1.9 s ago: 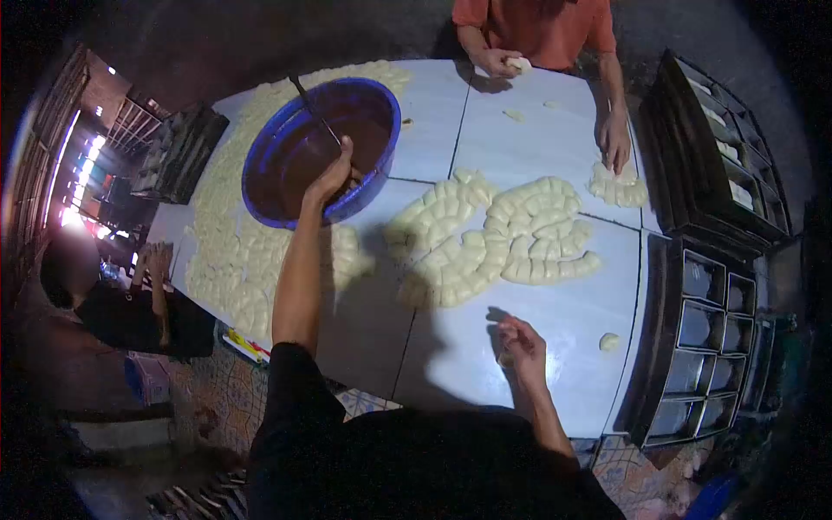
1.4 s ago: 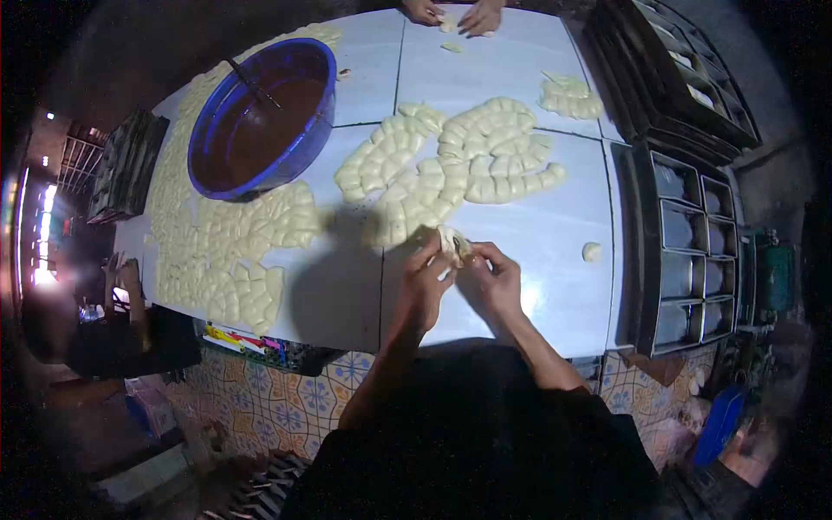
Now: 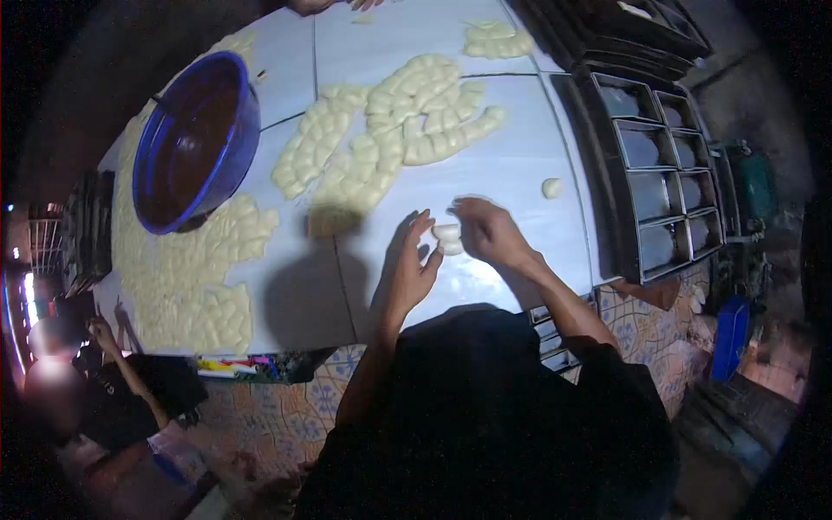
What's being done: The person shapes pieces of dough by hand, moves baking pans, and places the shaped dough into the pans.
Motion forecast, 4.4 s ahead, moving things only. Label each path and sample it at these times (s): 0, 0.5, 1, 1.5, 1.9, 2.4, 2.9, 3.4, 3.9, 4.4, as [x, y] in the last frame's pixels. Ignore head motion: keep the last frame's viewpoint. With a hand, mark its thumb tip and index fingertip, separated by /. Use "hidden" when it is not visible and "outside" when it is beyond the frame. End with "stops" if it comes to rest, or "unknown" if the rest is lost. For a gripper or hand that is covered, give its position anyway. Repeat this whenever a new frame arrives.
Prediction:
small dough piece: [551, 188] [456, 234] [409, 217] [223, 149] [366, 207] [426, 262] [474, 243] stops
long dough strip: hidden hidden hidden hidden hidden hidden hidden [262, 235] [257, 230] [287, 258]
left hand: [442, 250]/[432, 218] [443, 250]/[440, 224] [288, 255]/[383, 206] [198, 113]/[227, 135] [317, 199]/[339, 188] [412, 260]/[415, 260] [405, 269]/[388, 256] [272, 259]/[255, 263] [261, 242]/[265, 241] [276, 273]/[273, 268]
right hand: [472, 223]/[458, 208] [456, 243]/[449, 222] [394, 247]/[378, 193] [379, 211]/[378, 165] [378, 196]/[369, 203] [417, 275]/[411, 258] [473, 258]/[476, 211] [287, 223]/[276, 213] [256, 228]/[248, 211] [286, 257]/[286, 239]

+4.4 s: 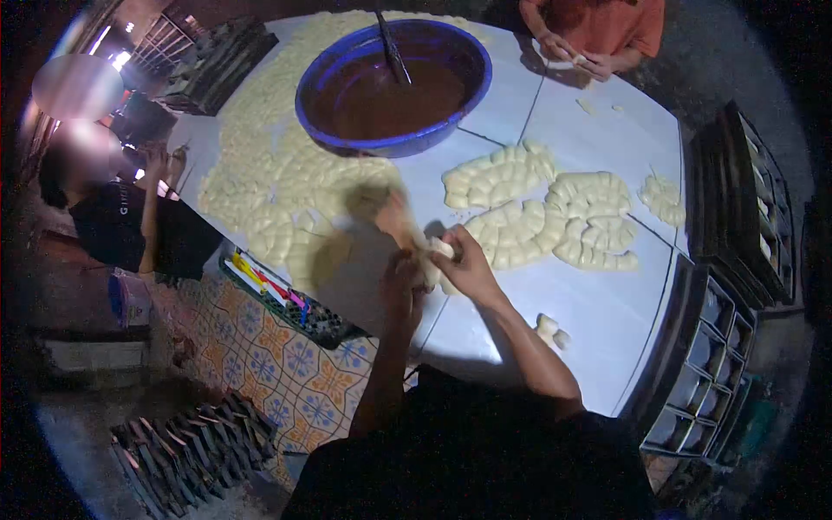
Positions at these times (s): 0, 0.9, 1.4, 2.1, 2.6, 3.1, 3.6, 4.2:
long dough strip: [426, 255] [455, 317] stops
small dough piece: hidden hidden [560, 335] [542, 324] [543, 282] [437, 116] [533, 266] [551, 356]
left hand: [414, 262]/[409, 253] [431, 318]/[429, 294] [495, 338]/[504, 316] [532, 332]/[532, 300] [444, 249]/[531, 256] [431, 63]/[445, 111] [534, 261]/[537, 246] [541, 362]/[543, 350]
right hand: [433, 256]/[443, 243] [499, 317]/[499, 300] [555, 332]/[556, 325] [543, 329]/[543, 314] [531, 305]/[504, 277] [534, 277]/[533, 242] [542, 280]/[543, 264] [560, 358]/[567, 336]

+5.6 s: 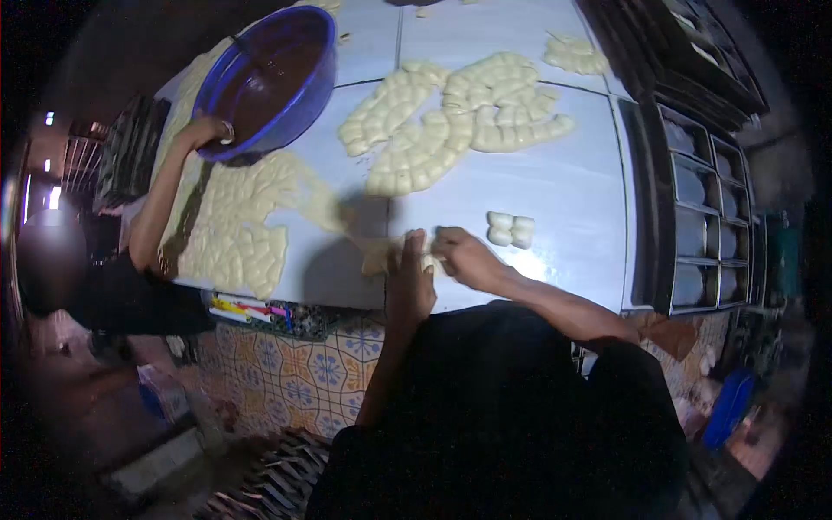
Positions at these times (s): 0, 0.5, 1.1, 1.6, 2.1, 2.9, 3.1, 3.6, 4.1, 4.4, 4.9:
small dough piece: [434, 260] [472, 221] [296, 82] [341, 113] [465, 206] [542, 241] stops
small dough piece: hidden hidden hidden hidden hidden hidden hidden [423, 250] [459, 226] [465, 220] [449, 180]
left hand: [429, 268]/[422, 237] [466, 229]/[461, 211] [262, 64]/[291, 70] [301, 76]/[351, 86] [457, 214]/[454, 195] [478, 254]/[474, 231] [378, 260]/[372, 250] [420, 274]/[381, 237] [458, 227]/[453, 195] [456, 230]/[447, 197] [347, 196]/[432, 173]
right hand: [451, 264]/[437, 254] [476, 216]/[467, 199] [435, 185]/[426, 125] [435, 144]/[430, 129] [471, 197]/[465, 179] [548, 254]/[566, 209] [552, 255]/[566, 216] [418, 259]/[419, 248] [488, 238]/[484, 181] [462, 231]/[454, 210] [439, 212]/[417, 173]

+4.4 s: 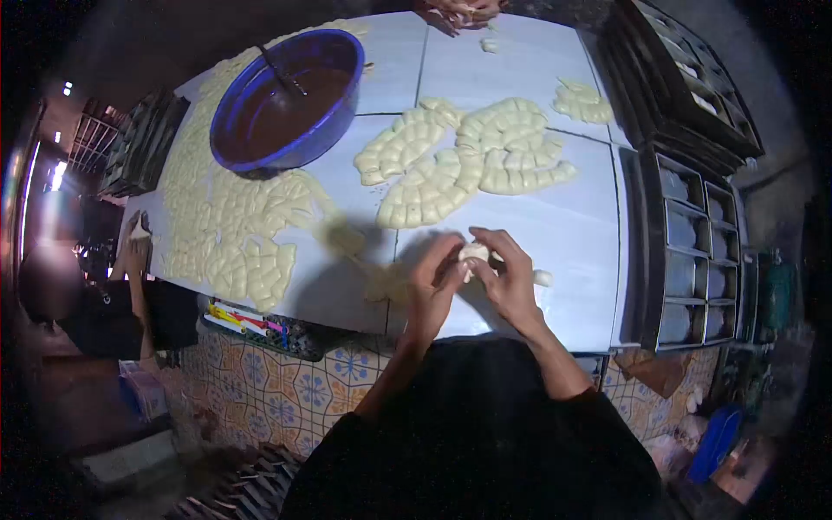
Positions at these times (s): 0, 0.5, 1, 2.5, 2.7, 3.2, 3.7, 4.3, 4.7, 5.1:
small dough piece: [473, 256] [465, 221] [324, 117] [547, 263] stops
small dough piece: [425, 296] [425, 296] [425, 296] [425, 296] [425, 296] [425, 296] [455, 267] [349, 112] [326, 110] [443, 200]
left hand: [465, 264]/[459, 234] [369, 224]/[448, 210] [317, 75]/[322, 105] [481, 272]/[479, 253] [420, 274]/[416, 262] [379, 306]/[371, 289] [445, 272]/[442, 259] [298, 104]/[338, 107] [313, 72]/[332, 95] [434, 198]/[437, 184]
right hand: [470, 266]/[465, 246] [452, 247]/[432, 208] [452, 211]/[450, 175] [554, 269]/[551, 254] [547, 281]/[549, 252] [463, 310]/[448, 281] [455, 270]/[445, 259] [444, 232]/[437, 174] [445, 206]/[449, 172] [457, 206]/[455, 193]

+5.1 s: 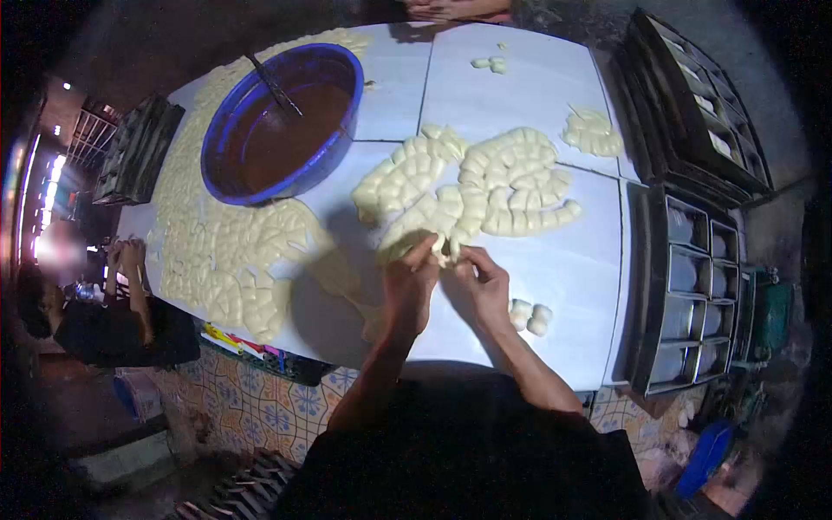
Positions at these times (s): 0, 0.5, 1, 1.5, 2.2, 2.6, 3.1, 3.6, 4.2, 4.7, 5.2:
filled dough piece: [500, 305] [500, 305] [500, 305] [500, 305] [500, 305] [500, 305] [500, 305] [500, 305] [500, 305] [500, 305] [560, 334]
small dough piece: [445, 251] [478, 330] [506, 356] [555, 334] stops
small dough piece: hidden hidden hidden hidden [459, 372] [456, 346] [303, 154] [454, 226] [494, 329] [550, 346] [566, 325]
left hand: [435, 257]/[439, 239] [472, 331]/[471, 327] [504, 365]/[506, 358] [359, 336]/[362, 326] [424, 352]/[420, 329] [420, 328]/[434, 310] [303, 98]/[305, 119] [390, 186]/[450, 204] [483, 319]/[482, 310] [501, 357]/[511, 323] [506, 343]/[524, 296]
right hand: [458, 264]/[457, 249] [478, 345]/[475, 330] [507, 367]/[510, 330] [555, 344]/[566, 322] [460, 377]/[453, 356] [431, 354]/[424, 315] [450, 295]/[470, 219] [470, 243]/[454, 236] [487, 328]/[484, 320] [541, 349]/[540, 325] [556, 345]/[567, 316]

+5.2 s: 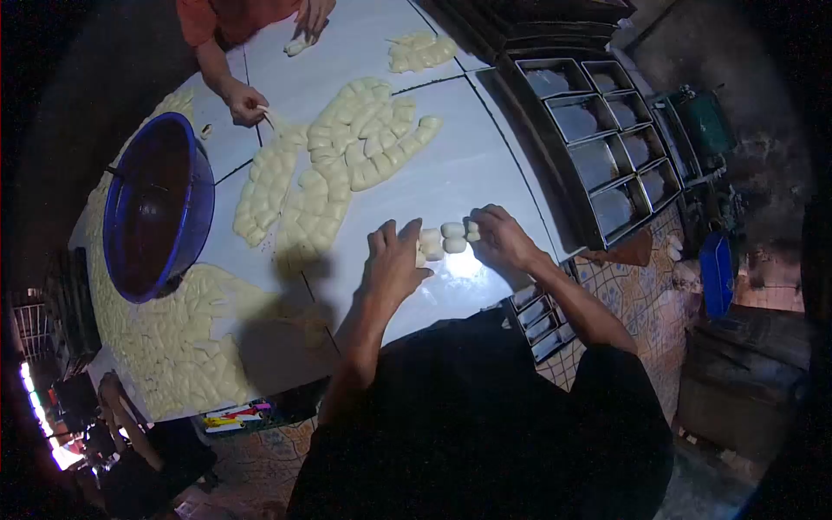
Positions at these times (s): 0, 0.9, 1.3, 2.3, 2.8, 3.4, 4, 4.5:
filled dough piece: [416, 256] [608, 236] [610, 237] [614, 240] hidden hidden hidden hidden
filled dough piece: [476, 238] [612, 225] [611, 225] [609, 227] hidden hidden hidden hidden
small dough piece: [433, 251] [622, 233] [623, 234] [624, 238] hidden hidden hidden hidden
long dough strip: [312, 324] [312, 324] [312, 324] [312, 324] [322, 346] [311, 366] [369, 301] [362, 313]
small dough piece: [430, 237] [620, 220] [620, 221] [619, 222] hidden hidden hidden hidden
small dough piece: [454, 244] [632, 228] [633, 229] [635, 233] hidden hidden hidden hidden
small dough piece: [452, 230] [627, 216] [628, 217] [630, 220] hidden hidden hidden hidden
small dough piece: [473, 237] [640, 223] [644, 207] [645, 231] hidden hidden hidden hidden
small dough piece: [472, 226] [648, 214] [647, 197] [641, 219] hidden hidden hidden hidden
small dough piece: hidden hidden hidden hidden [326, 340] [387, 267] stops
left hand: [429, 276]/[416, 224] [621, 244]/[614, 218] [632, 237]/[623, 205] [333, 365]/[328, 357] [330, 349]/[305, 334] [304, 364]/[294, 355] [270, 345]/[259, 340] [271, 300]/[227, 308]
right hand: [480, 251]/[474, 219] [631, 238]/[619, 212] [641, 215]/[632, 189] [424, 307]/[412, 301] [330, 349]/[320, 340] [316, 369]/[305, 346] [386, 309]/[381, 275] [230, 297]/[212, 296]

